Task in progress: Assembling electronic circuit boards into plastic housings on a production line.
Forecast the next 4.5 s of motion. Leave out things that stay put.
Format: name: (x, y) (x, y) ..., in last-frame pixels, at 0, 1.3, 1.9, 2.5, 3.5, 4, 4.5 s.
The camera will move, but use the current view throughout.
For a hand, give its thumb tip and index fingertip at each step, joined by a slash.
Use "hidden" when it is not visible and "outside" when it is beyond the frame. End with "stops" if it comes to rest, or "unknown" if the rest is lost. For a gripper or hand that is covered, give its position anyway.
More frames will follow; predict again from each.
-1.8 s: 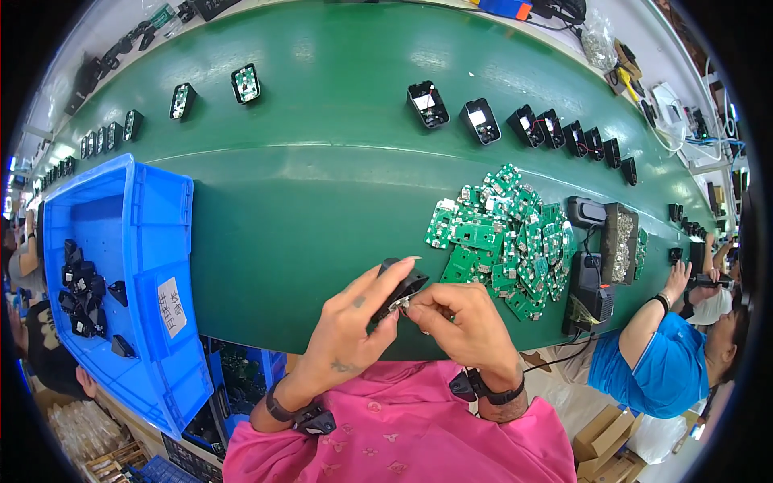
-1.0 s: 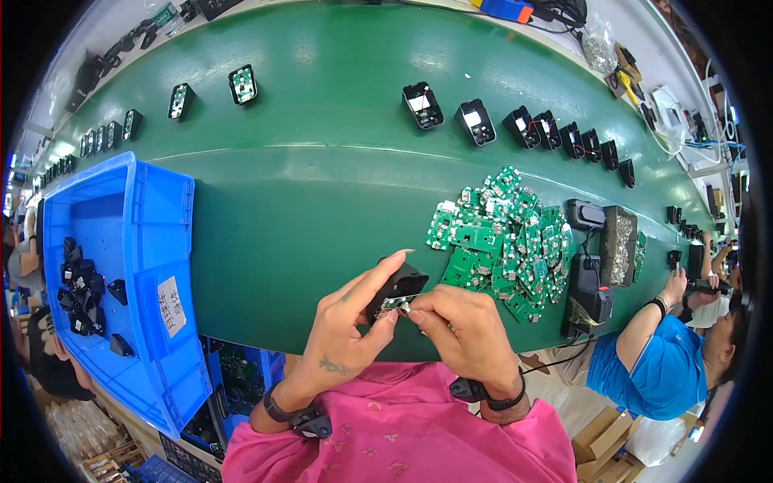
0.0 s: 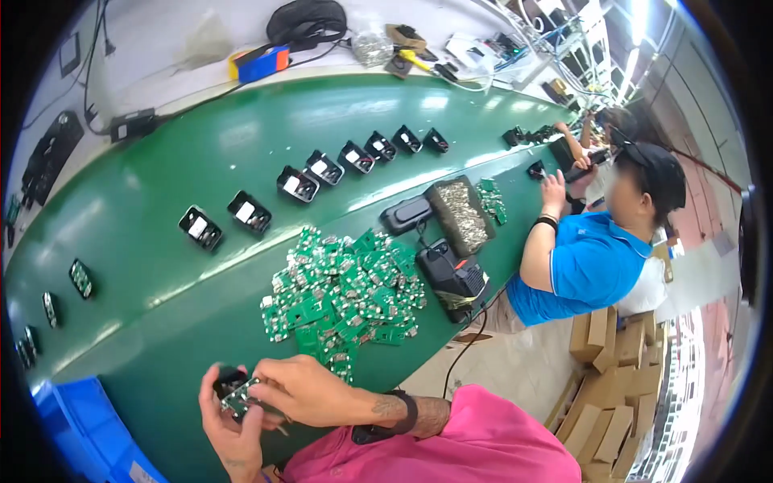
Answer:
black plastic housing: (234, 389) (253, 377) (259, 375) (250, 364) (257, 368) (151, 281) (137, 277)
green circuit board: (242, 396) (240, 390) (250, 385) (244, 371) (251, 377) hidden hidden
left hand: (252, 408)/(211, 368) (261, 398)/(236, 365) (256, 381)/(244, 362) (239, 359)/(243, 352) (245, 368)/(237, 351) (132, 287)/(149, 275) (128, 286)/(121, 273)
right hand: (255, 385)/(261, 376) (271, 385)/(289, 392) (269, 377)/(255, 347) (267, 355)/(251, 336) (271, 394)/(248, 342) (286, 442)/(266, 419) (281, 437)/(267, 418)

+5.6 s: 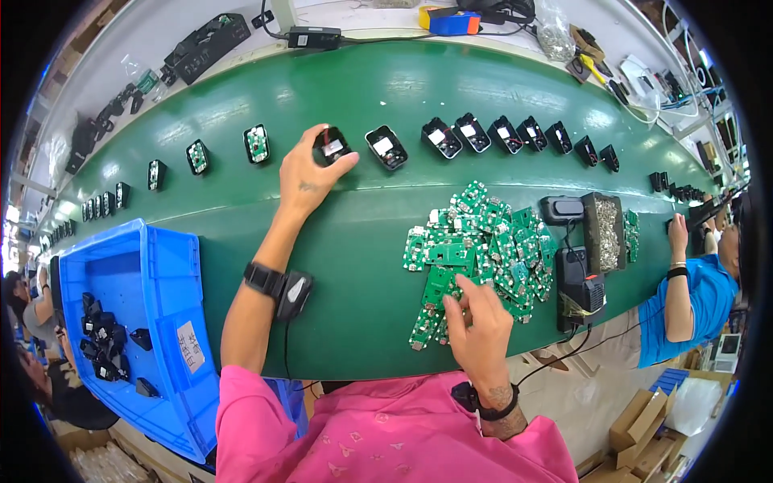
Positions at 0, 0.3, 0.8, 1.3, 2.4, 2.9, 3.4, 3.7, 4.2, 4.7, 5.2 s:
black plastic housing: (331, 146) (325, 235) (387, 314) (390, 321) (405, 305) (397, 296) (392, 302) (392, 292) (390, 291) (390, 296) (383, 301)
green circuit board: hidden hidden (402, 282) (396, 298) (401, 309) (399, 316) (409, 317) (401, 311) stops
left hand: (349, 159)/(326, 128) (323, 234)/(333, 203) (385, 297)/(405, 311) (394, 306)/(404, 307) (396, 322)/(399, 276) (387, 327)/(384, 277) (393, 327)/(401, 282) (390, 324)/(386, 273) (391, 321)/(393, 272) (394, 323)/(397, 277) (391, 322)/(392, 282)
right hand: (448, 299)/(457, 279) (414, 278)/(429, 242) (416, 297)/(414, 289) (415, 315)/(404, 299) (408, 316)/(401, 310) (410, 330)/(416, 328) (414, 327)/(419, 326) (412, 320)/(416, 322) (411, 323)/(413, 321) stops

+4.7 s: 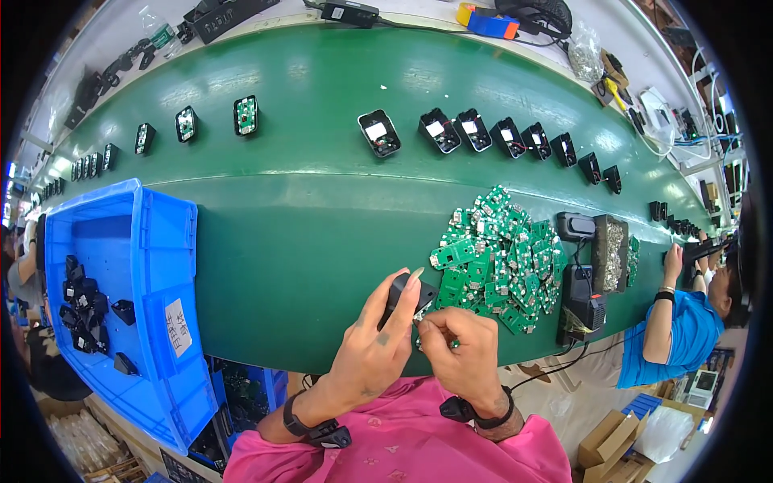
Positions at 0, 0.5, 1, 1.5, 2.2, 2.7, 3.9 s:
black plastic housing: (409, 297) (394, 303) (404, 314) (411, 304) (415, 294) (403, 288) (418, 340)
green circuit board: (422, 314) (411, 313) (404, 322) (414, 340) (416, 303) (402, 291) hidden
left hand: (405, 324)/(421, 278) (401, 322)/(411, 282) (387, 341)/(383, 283) (397, 325)/(386, 281) (388, 307)/(390, 271) (387, 287)/(387, 259) (404, 322)/(403, 308)
right hand: (423, 327)/(427, 325) (416, 324)/(421, 325) (404, 320)/(408, 319) (402, 322)/(406, 328) (412, 302)/(425, 325) (405, 291)/(413, 253) (405, 316)/(416, 291)

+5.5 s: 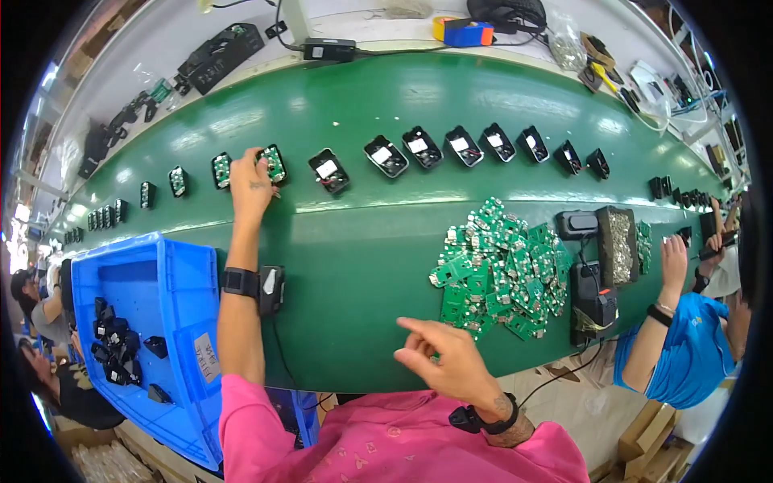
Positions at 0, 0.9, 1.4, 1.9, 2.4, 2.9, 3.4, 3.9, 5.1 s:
black plastic housing: (273, 164) (247, 177) stops
green circuit board: (273, 163) (246, 176) stops
black plastic housing: (329, 171) (354, 235) (388, 309) (395, 311) (399, 321) (408, 310) (405, 306) (404, 307) (375, 303)
green circuit board: hidden (439, 304) (405, 310) (417, 319) (400, 332) (409, 320) (408, 318) (408, 322) (384, 312)
left hand: (264, 164)/(261, 151) (373, 257)/(358, 208) (405, 334)/(410, 316) (405, 325)/(407, 324) (429, 358)/(401, 290) (410, 327)/(403, 283) (406, 325)/(396, 281) (400, 331)/(396, 279) (382, 336)/(374, 287)
right hand: (403, 355)/(400, 324) (451, 304)/(448, 295) (417, 319)/(405, 318) (429, 321)/(426, 305) (414, 328)/(425, 300) (428, 319)/(426, 305) (422, 325)/(422, 324) (419, 335)/(421, 330) (399, 312)/(401, 313)

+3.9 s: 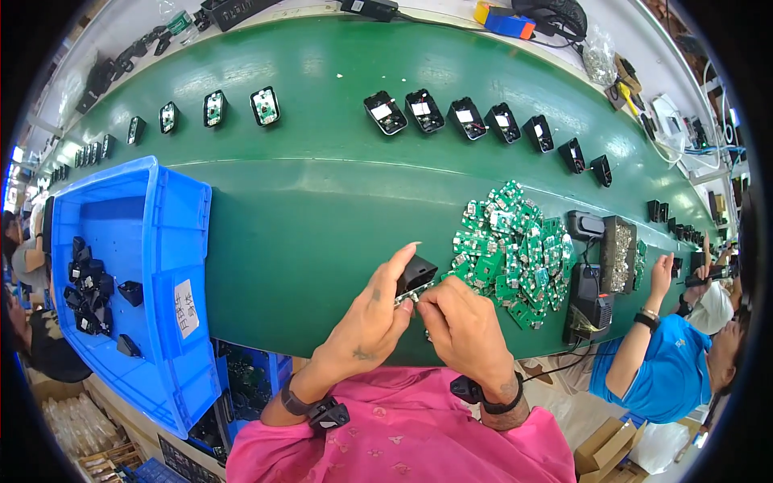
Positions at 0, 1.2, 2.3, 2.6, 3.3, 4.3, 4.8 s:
black plastic housing: (414, 275) (376, 266) (406, 275) (402, 278) (406, 271) (289, 103) (288, 101)
green circuit board: (414, 292) (396, 278) (408, 279) (403, 275) hidden (289, 102) (288, 100)
black plastic housing: (385, 114) (385, 114) (385, 114) (385, 114) (385, 114) (385, 114) (363, 106)
left hand: (404, 300)/(408, 244) (379, 304)/(378, 249) (392, 289)/(398, 247) (391, 278)/(394, 254) (388, 274)/(391, 252) (284, 98)/(280, 87) (367, 126)/(337, 88)
right hand: (423, 307)/(427, 302) (404, 280)/(404, 281) (412, 282)/(424, 296) (410, 279)/(414, 254) (407, 291)/(430, 241) (414, 325)/(415, 299) (469, 300)/(476, 282)

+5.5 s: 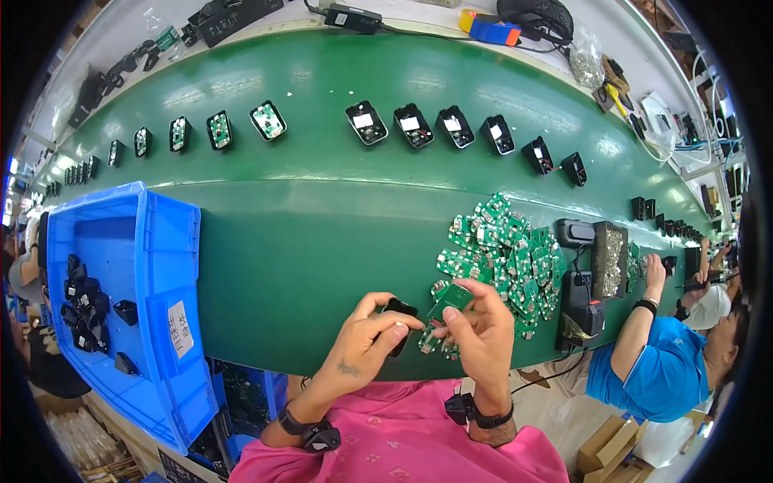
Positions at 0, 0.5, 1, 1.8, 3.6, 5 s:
black plastic housing: (397, 324) (410, 346) (402, 322) (411, 315) (411, 298) (398, 301)
green circuit board: (449, 302) (416, 325) (406, 327) (404, 318) (427, 309) (402, 313)
left hand: (401, 322)/(412, 323) (420, 338)/(426, 342) (425, 352)/(407, 287) (403, 325)/(407, 286) (408, 324)/(423, 285) (383, 314)/(392, 282)
right hand: (451, 309)/(456, 282) (432, 336)/(429, 325) (431, 338)/(418, 326) (418, 327)/(410, 313) (423, 325)/(426, 326) (405, 315)/(416, 327)

